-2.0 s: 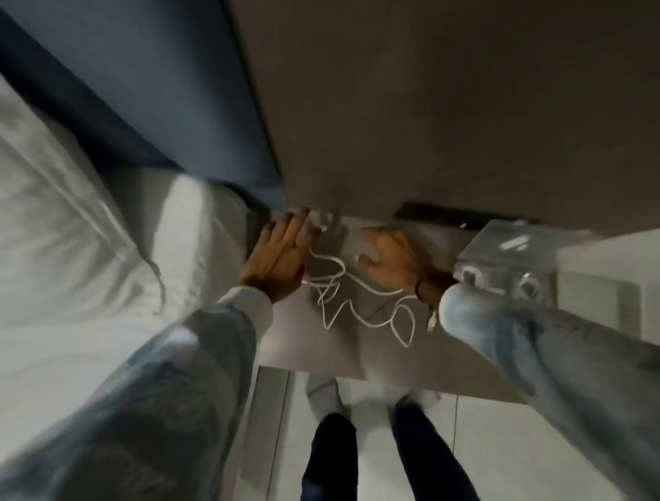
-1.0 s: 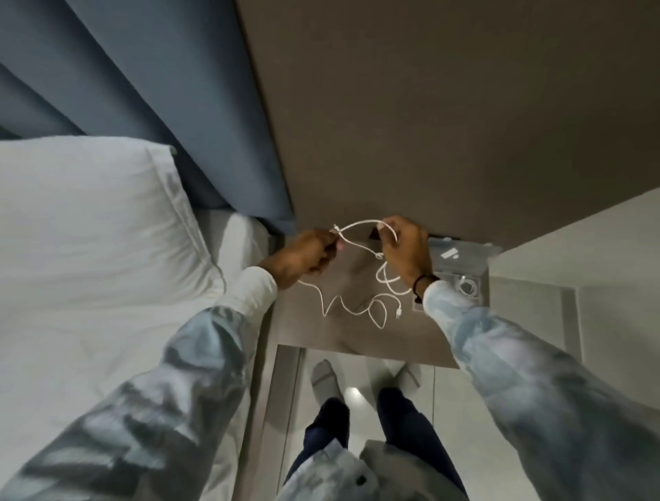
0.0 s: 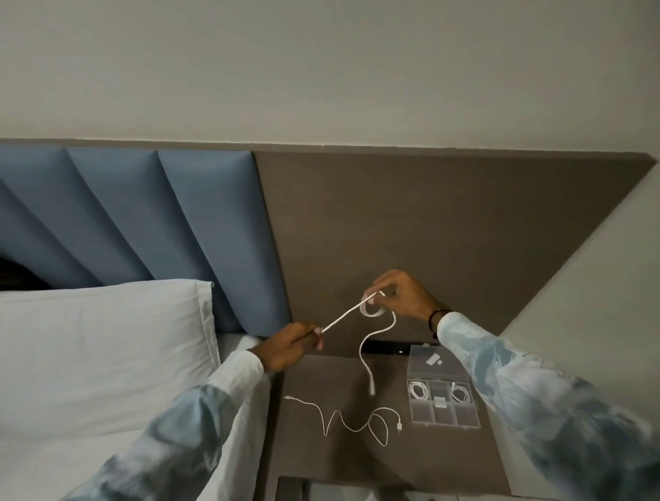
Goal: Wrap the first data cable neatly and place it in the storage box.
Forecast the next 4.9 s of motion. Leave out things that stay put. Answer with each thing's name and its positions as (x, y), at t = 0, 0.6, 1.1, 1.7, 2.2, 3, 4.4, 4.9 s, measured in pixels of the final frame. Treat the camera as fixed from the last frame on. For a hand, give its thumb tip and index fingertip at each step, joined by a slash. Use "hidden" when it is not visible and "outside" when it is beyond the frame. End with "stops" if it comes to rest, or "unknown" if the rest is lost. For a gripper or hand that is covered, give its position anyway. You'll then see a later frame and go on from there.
white data cable: (369, 305) (321, 293) (316, 312) (300, 292) (345, 306) (343, 296) (363, 309) (351, 317)
left hand: (320, 331)/(318, 350) (224, 249)/(224, 248) (248, 301)/(258, 299) (271, 270)/(278, 271) (336, 308)/(354, 327) (329, 270)/(335, 302) (351, 297)/(354, 299) (345, 307)/(345, 296)
right hand: (370, 301)/(368, 294) (385, 317)/(378, 321) (350, 316)/(346, 320) (356, 328)/(357, 339) (356, 278)/(352, 280) (354, 277)/(354, 274) (366, 296)/(371, 295) (379, 312)/(377, 305)

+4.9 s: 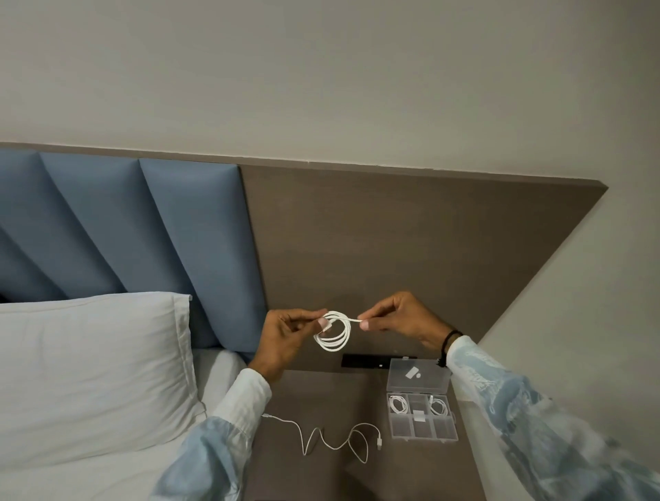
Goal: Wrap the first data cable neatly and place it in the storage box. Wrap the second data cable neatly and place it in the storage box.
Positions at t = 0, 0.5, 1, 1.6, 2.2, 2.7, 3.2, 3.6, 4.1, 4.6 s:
white data cable: (333, 331) (341, 318) (334, 309) (328, 318) (403, 382) (401, 421) (396, 435) (400, 427) stops
white data cable: (332, 446) (332, 446) (332, 446) (332, 446) (332, 446) (332, 446) (332, 446) (332, 446) (338, 436) (342, 391)
left hand: (327, 321)/(327, 310) (332, 310)/(331, 302) (322, 302)/(324, 294) (320, 304)/(318, 299) (396, 381)/(388, 380) (397, 420)/(397, 421) (390, 429)/(388, 428) (361, 417)/(361, 419) (342, 433)/(343, 434) (352, 399)/(359, 399)
right hand: (360, 326)/(359, 319) (349, 312)/(342, 310) (335, 316)/(341, 301) (347, 327)/(350, 325) (416, 384)/(419, 381) (411, 423)/(410, 422) (405, 433)/(404, 437) (405, 431)/(401, 427) (375, 437)/(377, 439) (357, 423)/(361, 415)

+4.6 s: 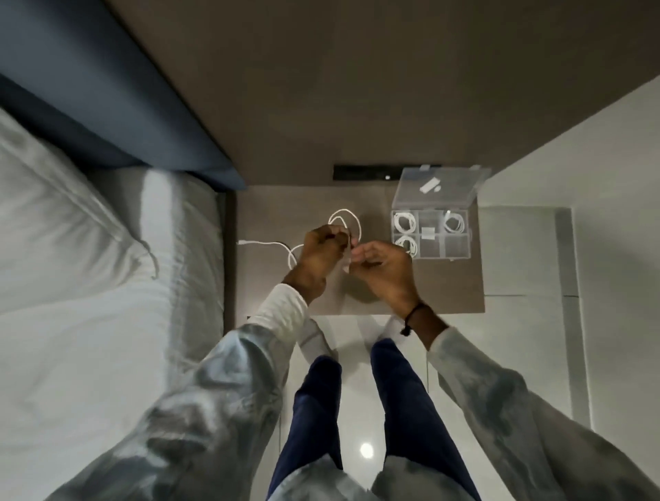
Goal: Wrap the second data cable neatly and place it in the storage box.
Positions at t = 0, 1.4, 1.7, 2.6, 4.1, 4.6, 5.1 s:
white data cable: (330, 227) (205, 76) (138, 234) outside (49, 30) outside outside
left hand: (344, 239)/(354, 240) (14, 82)/(5, 115) (54, 155)/(75, 180) (57, 16)/(73, 78) outside outside outside/(127, 31)
right hand: (350, 268)/(356, 259) outside (309, 35)/(330, 9) outside/(198, 33) (122, 96)/(146, 142) outside/(209, 6) outside/(70, 67)

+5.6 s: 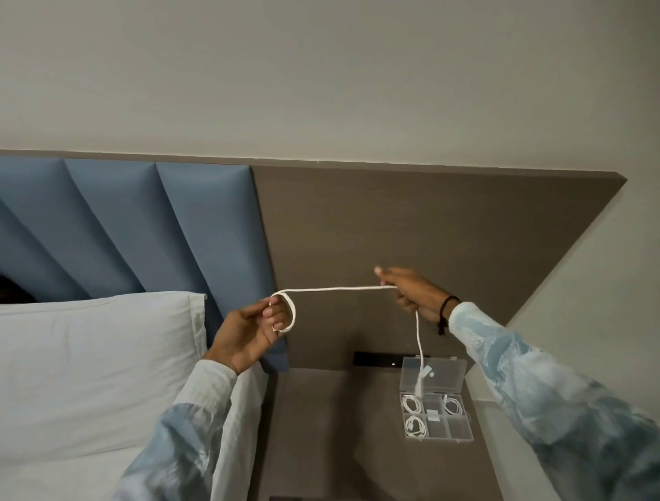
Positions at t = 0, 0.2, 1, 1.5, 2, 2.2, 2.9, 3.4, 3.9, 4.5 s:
white data cable: (315, 290) (286, 282) (322, 290) (332, 313) (321, 319) (321, 320) (324, 317) (340, 313) (332, 307) (321, 307)
left hand: (274, 302)/(274, 300) (264, 274)/(266, 267) (304, 277)/(323, 282) (321, 283)/(335, 318) (284, 282)/(303, 309) (297, 281)/(298, 309) (316, 311)/(319, 304) (335, 304)/(335, 297) (322, 300)/(322, 292) (309, 300)/(308, 291)
right hand: (374, 267)/(381, 283) (340, 312)/(344, 327) (338, 290)/(341, 302) (329, 302)/(332, 299) (312, 305)/(316, 308) (315, 303)/(321, 308) (347, 307)/(343, 304) (349, 296)/(347, 294) (329, 304)/(327, 306) (338, 326)/(337, 319)

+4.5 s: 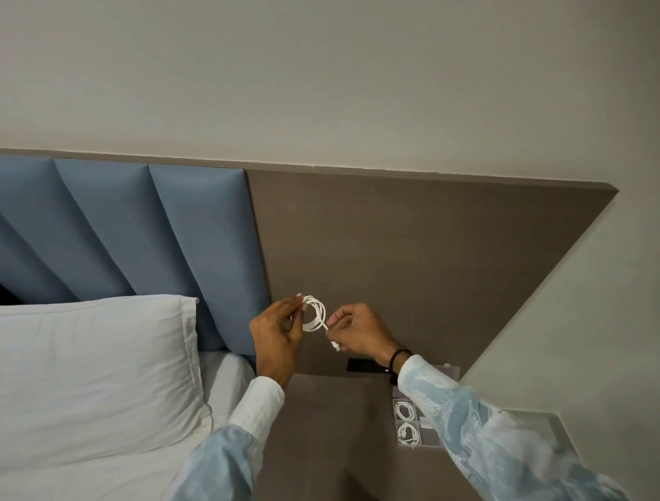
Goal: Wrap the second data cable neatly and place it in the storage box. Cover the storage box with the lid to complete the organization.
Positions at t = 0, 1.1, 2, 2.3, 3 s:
white data cable: (313, 314) (391, 356) (455, 428) stops
left hand: (302, 306)/(301, 297) (380, 355)/(377, 352) (443, 429)/(441, 431) (445, 429)/(441, 430) (392, 368)/(402, 376)
right hand: (330, 333)/(329, 326) (391, 360)/(393, 362) (460, 435)/(460, 434) (460, 433)/(462, 435) (471, 377)/(463, 379)

